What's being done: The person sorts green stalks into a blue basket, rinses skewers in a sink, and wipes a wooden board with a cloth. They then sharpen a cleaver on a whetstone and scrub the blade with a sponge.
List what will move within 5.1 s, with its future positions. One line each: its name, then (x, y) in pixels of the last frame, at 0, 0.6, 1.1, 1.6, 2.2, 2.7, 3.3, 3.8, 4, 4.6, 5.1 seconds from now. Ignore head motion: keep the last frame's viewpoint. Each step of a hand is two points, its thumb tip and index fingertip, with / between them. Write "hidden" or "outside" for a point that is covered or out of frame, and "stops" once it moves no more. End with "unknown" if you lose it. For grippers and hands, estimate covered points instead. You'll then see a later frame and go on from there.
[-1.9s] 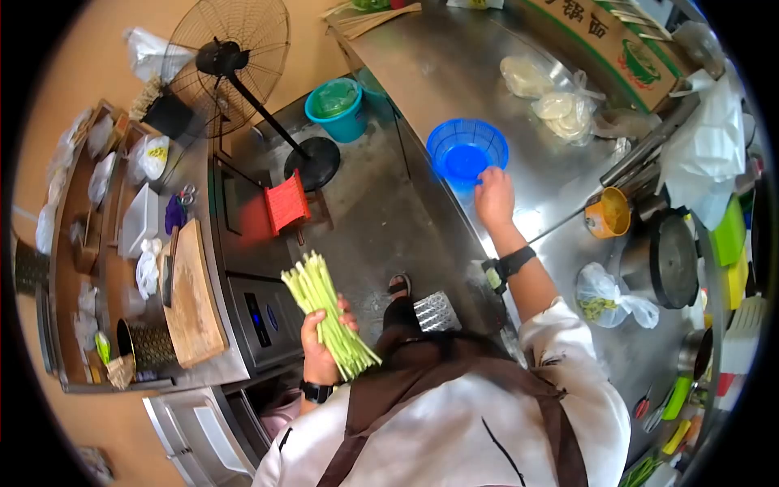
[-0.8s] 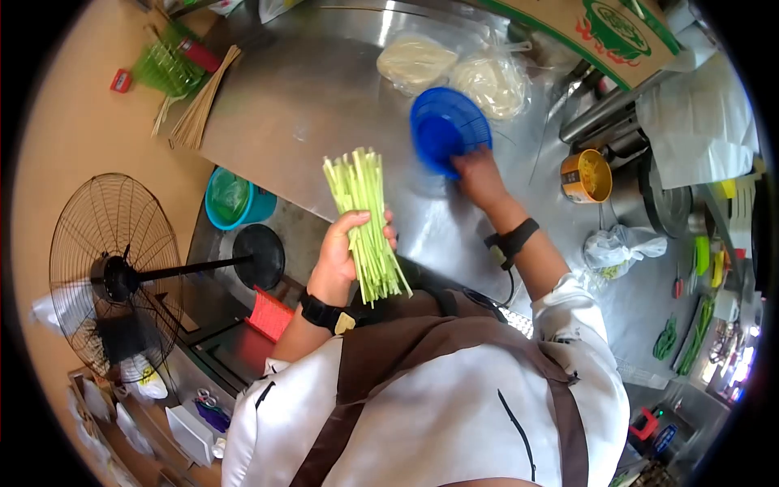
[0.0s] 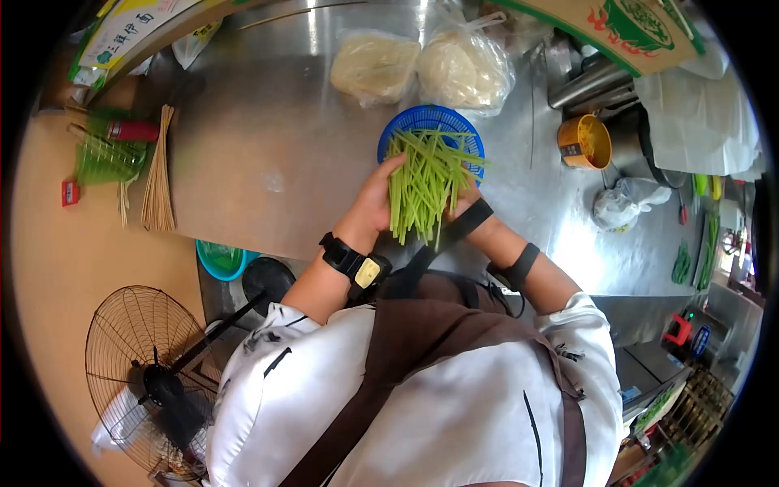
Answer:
left hand: (403, 152)/(428, 155) (397, 165)/(415, 159) (382, 189)/(373, 171) (370, 172)/(375, 168) (377, 167)/(385, 167) (385, 171)/(383, 169) (385, 179)/(381, 176) (390, 186)/(385, 186) (391, 186)/(387, 188) (391, 186)/(393, 192) (389, 190)/(393, 193)
right hand: (434, 190)/(419, 170) (462, 207)/(456, 192) (471, 223)/(462, 212) (484, 251)/(477, 242) (419, 197)/(393, 188) (423, 176)/(405, 165) (376, 147)/(375, 128) (395, 130)/(391, 118) (391, 144)/(382, 103) (459, 256)/(462, 249) (469, 238)/(468, 234)

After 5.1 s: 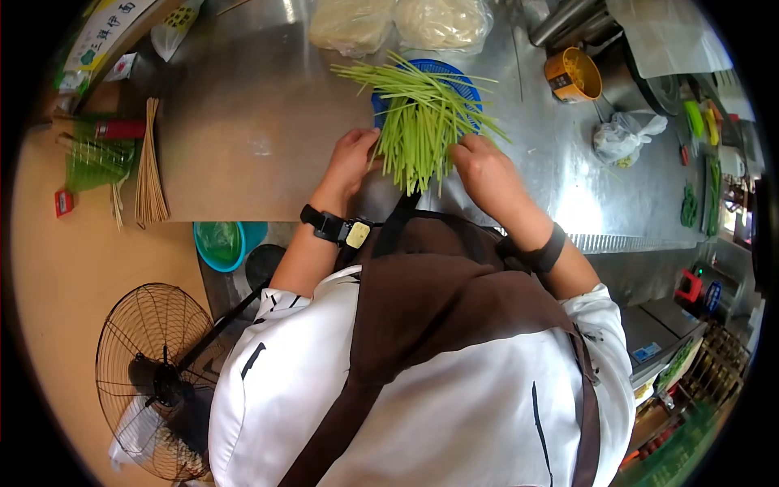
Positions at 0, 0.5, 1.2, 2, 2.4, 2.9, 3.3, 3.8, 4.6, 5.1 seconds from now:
single pale green stalk: hidden hidden hidden (459, 115) (459, 135) (508, 192) (467, 216) (462, 202) (488, 201) (474, 216)
left hand: (377, 126)/(382, 131) (378, 126)/(384, 131) (368, 129)/(371, 130) (440, 146)/(448, 153) (430, 153)/(450, 162) (384, 163)/(389, 168) (386, 170)/(392, 171) (440, 169)/(457, 161) (407, 152)/(382, 137) (383, 123)/(381, 128)
right hand: (467, 161)/(465, 157) (456, 151)/(452, 150) (454, 145)/(451, 144) (473, 108)/(460, 107) (483, 112)/(473, 114) (525, 155)/(515, 154) (451, 184)/(449, 182) (444, 173)/(444, 183) (475, 164)/(469, 177) (455, 193)/(447, 198)

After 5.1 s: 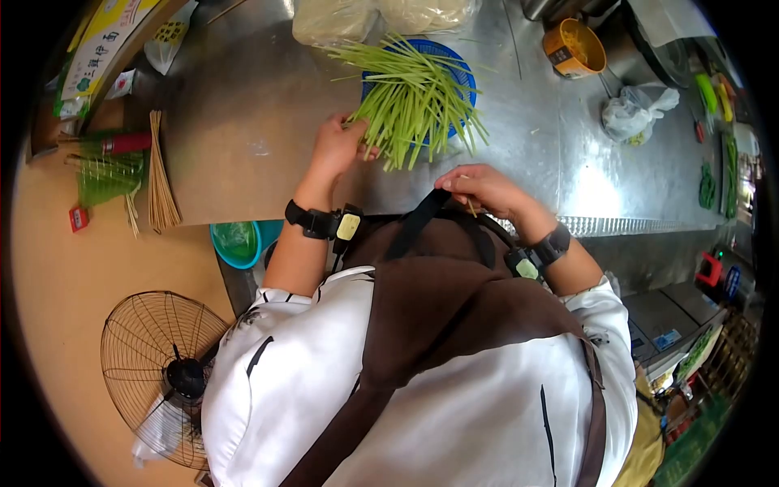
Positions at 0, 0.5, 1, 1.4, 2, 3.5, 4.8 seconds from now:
single pale green stalk: (470, 203) (478, 204) (487, 204) (477, 179) hidden hidden hidden
left hand: (368, 114)/(368, 119) (340, 110)/(358, 120) (317, 116)/(322, 109) (382, 116)/(386, 92) (350, 132)/(354, 115) (212, 263)/(212, 271) (350, 156)/(351, 148)
right hand: (448, 181)/(440, 186) (445, 154)/(448, 148) (460, 174)/(457, 180) (447, 145)/(444, 160) (461, 101)/(451, 82) (352, 137)/(342, 98) (465, 161)/(461, 167)

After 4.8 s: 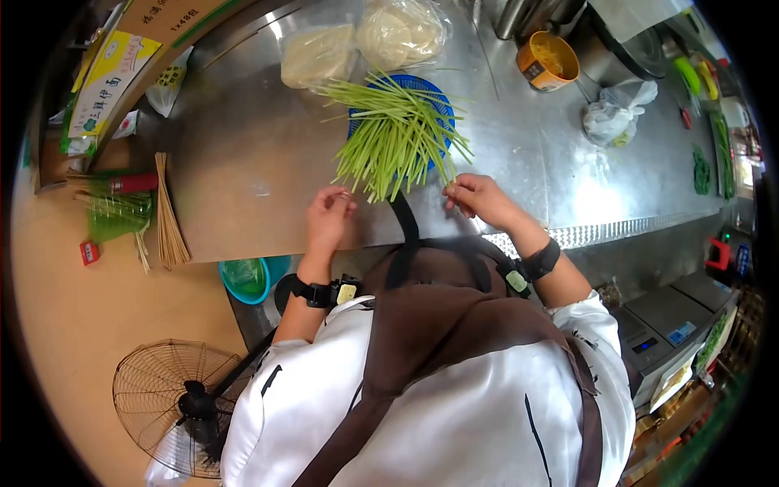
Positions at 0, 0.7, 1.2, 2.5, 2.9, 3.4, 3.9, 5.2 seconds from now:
left hand: (344, 193)/(344, 185) (396, 216)/(408, 207) (279, 191)/(284, 182) (293, 258)/(302, 256) (359, 256)/(364, 260) (432, 273)/(425, 268) (589, 261)/(577, 243) (656, 229)/(656, 208)
right hand: (449, 188)/(447, 194) (467, 232)/(465, 237) (433, 220)/(436, 222) (431, 154)/(437, 145) (521, 236)/(521, 222) (626, 296)/(623, 286) (652, 305)/(647, 297) (717, 233)/(722, 228)

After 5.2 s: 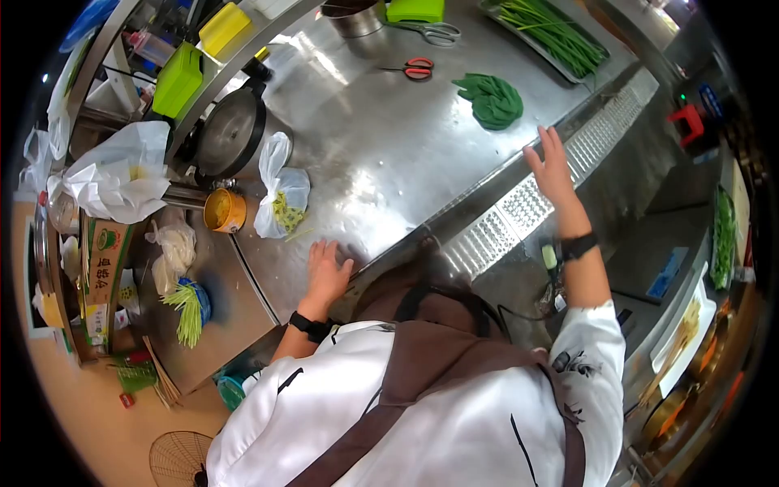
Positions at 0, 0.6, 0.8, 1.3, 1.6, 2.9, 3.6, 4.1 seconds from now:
dark green cloth: (491, 100) (405, 155) (358, 233) (413, 68) (504, 48) (594, 83) (594, 83) hidden
red-handled scissors: (411, 69) (411, 69) (411, 69) (440, 51) (465, 35) (465, 35) hidden hidden
bunch of skewers with yellow food: (682, 335) (682, 335) (682, 335) (682, 335) (682, 335) (682, 335) (682, 335) (690, 312)
left hand: (351, 260)/(337, 240) (339, 262)/(324, 259) (343, 280)/(329, 279) (398, 230)/(377, 228) (405, 172)/(385, 165) (548, 114)/(542, 102) (594, 143)/(593, 136) (634, 236)/(634, 220)
right hand: (527, 148)/(542, 125) (434, 165)/(405, 144) (383, 225)/(348, 220) (430, 80)/(420, 56) (514, 63)/(516, 40) (614, 113)/(614, 123) (680, 347)/(690, 358) (678, 355)/(678, 356)

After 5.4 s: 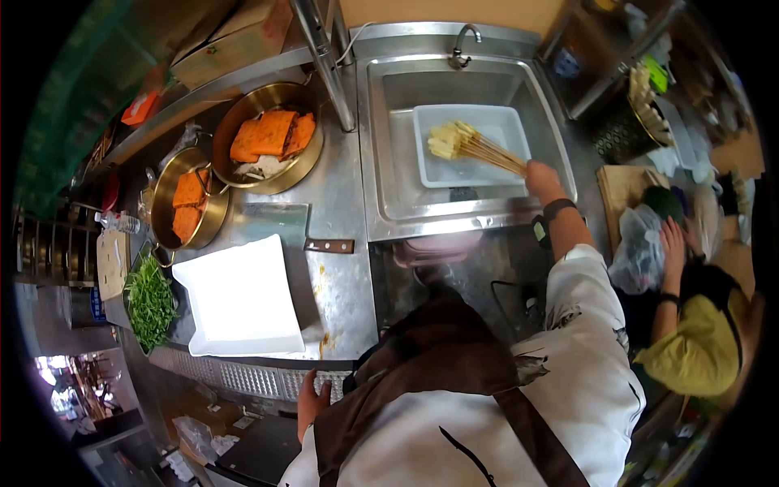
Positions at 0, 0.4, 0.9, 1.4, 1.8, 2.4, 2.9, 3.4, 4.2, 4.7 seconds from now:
left hand: (328, 379)/(314, 368) (369, 339)/(352, 328) (382, 298)/(364, 287) (385, 291)/(366, 281) (383, 298)/(362, 289) (362, 318)/(343, 306) (362, 339)/(335, 309) (324, 319)/(322, 307) (328, 302)/(327, 292) (338, 327)/(329, 303)
right hand: (531, 172)/(531, 168) (526, 155)/(527, 154) (519, 170)/(517, 175) (504, 152)/(506, 140) (452, 66)/(464, 49) (493, 170)/(492, 166) (509, 205)/(515, 187) (514, 202)/(521, 191) stops

